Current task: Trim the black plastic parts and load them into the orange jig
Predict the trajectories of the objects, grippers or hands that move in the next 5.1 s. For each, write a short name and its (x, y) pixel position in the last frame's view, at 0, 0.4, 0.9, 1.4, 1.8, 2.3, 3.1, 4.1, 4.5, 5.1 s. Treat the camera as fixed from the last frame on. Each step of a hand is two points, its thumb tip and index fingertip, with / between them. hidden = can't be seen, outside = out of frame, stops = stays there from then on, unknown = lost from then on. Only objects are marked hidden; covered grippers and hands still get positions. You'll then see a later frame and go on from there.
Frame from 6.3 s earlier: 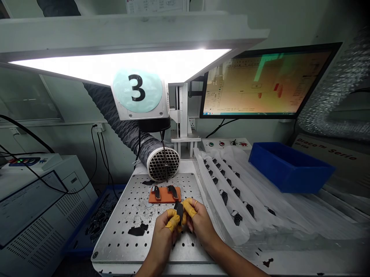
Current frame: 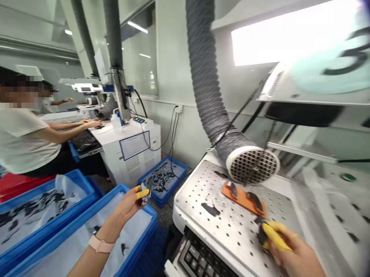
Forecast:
black plastic part: hidden (265, 235) (280, 236) (276, 230) (284, 239) (285, 240) (284, 240) (284, 236) (280, 232) (277, 229)
bunch of black and gray plastic parts: (145, 192) (208, 196) (212, 202) stops
left hand: (150, 191)/(146, 190) (213, 196)/(207, 186) (263, 224)/(263, 229) (277, 239)/(276, 241) (270, 216)/(269, 239) (276, 220)/(273, 244) (288, 238)/(279, 247) (289, 248)/(277, 248) (283, 246)/(282, 251) (281, 244)/(281, 249)

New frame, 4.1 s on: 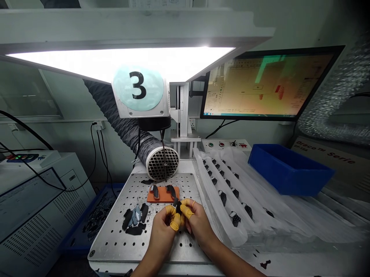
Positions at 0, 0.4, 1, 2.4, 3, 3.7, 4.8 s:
left hand: (182, 216)/(178, 221) (179, 217)/(179, 222) (179, 217)/(179, 221) (179, 218)/(179, 221) (179, 217)/(180, 219) (157, 191)/(154, 196) (169, 213)/(165, 220)

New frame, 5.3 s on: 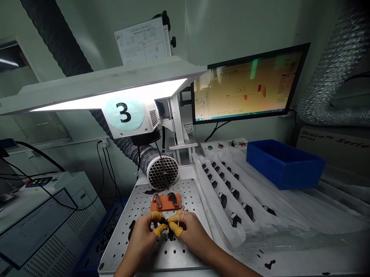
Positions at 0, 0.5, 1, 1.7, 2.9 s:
black plastic part: (165, 223) (156, 197) (156, 199) stops
left hand: (164, 223)/(164, 219) (158, 196)/(155, 189) (157, 201)/(152, 193) (156, 202)/(154, 203) (153, 199)/(153, 204)

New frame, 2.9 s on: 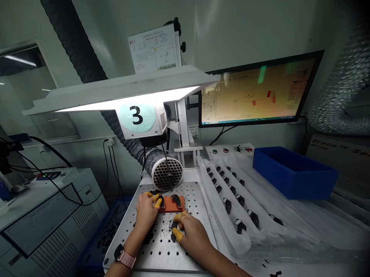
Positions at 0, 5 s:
black plastic part: (174, 230) (175, 201)
left hand: (157, 200)/(156, 205) (184, 237)/(187, 243)
right hand: (178, 230)/(174, 224) (233, 184)/(233, 184)

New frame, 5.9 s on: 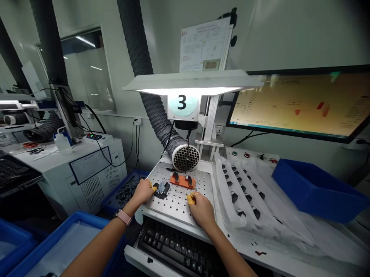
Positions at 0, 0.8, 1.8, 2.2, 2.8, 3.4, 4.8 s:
black plastic part: (155, 187) (175, 189) (193, 193) (195, 195) (195, 194) stops
left hand: (155, 188)/(152, 189) (173, 191)/(173, 191) (191, 194)/(191, 194) (191, 190)/(192, 198) (192, 188)/(193, 200) (197, 195)/(194, 201) (196, 200)/(193, 201)
right hand: (192, 198)/(192, 204) (198, 198)/(193, 199) (198, 194)/(196, 195) (199, 196)/(198, 197) (199, 192)/(198, 197) (200, 191)/(199, 196) (197, 195)/(197, 196)

